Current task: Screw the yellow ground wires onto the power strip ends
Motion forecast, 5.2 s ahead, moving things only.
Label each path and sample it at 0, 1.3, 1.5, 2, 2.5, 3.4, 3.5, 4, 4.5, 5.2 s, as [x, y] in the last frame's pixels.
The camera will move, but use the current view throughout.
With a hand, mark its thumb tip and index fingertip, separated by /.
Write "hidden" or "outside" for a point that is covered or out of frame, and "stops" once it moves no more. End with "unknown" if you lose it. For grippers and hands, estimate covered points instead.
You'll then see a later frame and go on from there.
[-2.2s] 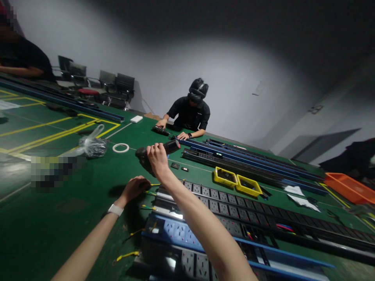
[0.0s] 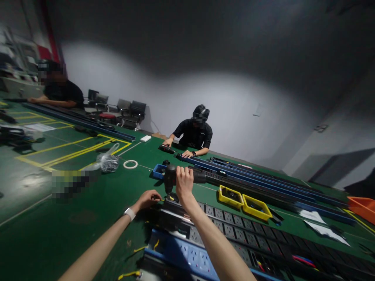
black cordless drill: [179, 176] [186, 174] [186, 174] [181, 174] [179, 173] [183, 171] [185, 172] [182, 172] [182, 173] [189, 176]
right hand: [179, 172]/[177, 171] [188, 171]/[186, 171] [187, 172]/[186, 170] [182, 170]/[181, 171] [178, 170]/[178, 169] [183, 169]/[182, 168] [184, 170]/[183, 169] [182, 170]/[181, 169] [180, 171]/[180, 170] [190, 175]/[190, 172]

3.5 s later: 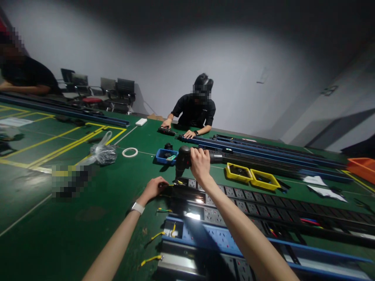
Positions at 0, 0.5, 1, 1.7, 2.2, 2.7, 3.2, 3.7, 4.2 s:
black cordless drill: [193, 158] [191, 158] [190, 159] [199, 161] [199, 161] [196, 162] [193, 163] [196, 165] [192, 163]
right hand: [193, 155]/[191, 153] [191, 156]/[189, 154] [189, 156]/[187, 155] [200, 160]/[199, 156] [200, 162]/[199, 158] [197, 161]/[197, 157] [193, 161]/[193, 158] [195, 162]/[194, 160] [191, 160]/[190, 157]

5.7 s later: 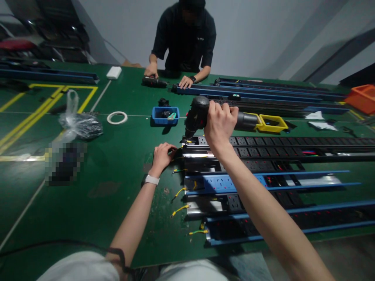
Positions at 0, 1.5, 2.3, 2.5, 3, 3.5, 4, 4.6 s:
black cordless drill: [213, 117] [209, 117] [219, 117] [218, 117] [216, 117] [221, 118] [210, 114] [206, 112]
left hand: [175, 152]/[176, 150] [172, 151]/[175, 149] [171, 149]/[171, 147] [171, 149]/[171, 148] [173, 148]/[173, 149] [175, 148]/[174, 149] [173, 174]/[172, 171] [168, 168]/[171, 168]
right hand: [212, 110]/[210, 109] [206, 112]/[203, 111] [219, 113]/[215, 111] [218, 113]/[215, 110] [214, 112]/[213, 109] [220, 116]/[218, 112] [205, 110]/[206, 106] [198, 109]/[202, 105]

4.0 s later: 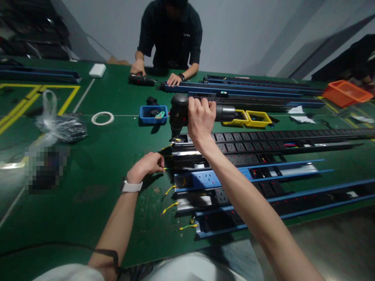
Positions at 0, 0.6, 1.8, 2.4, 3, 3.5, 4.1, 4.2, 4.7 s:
left hand: [164, 172]/[162, 169] [158, 166]/[161, 167] [168, 169]/[167, 165] [163, 150]/[163, 149] stops

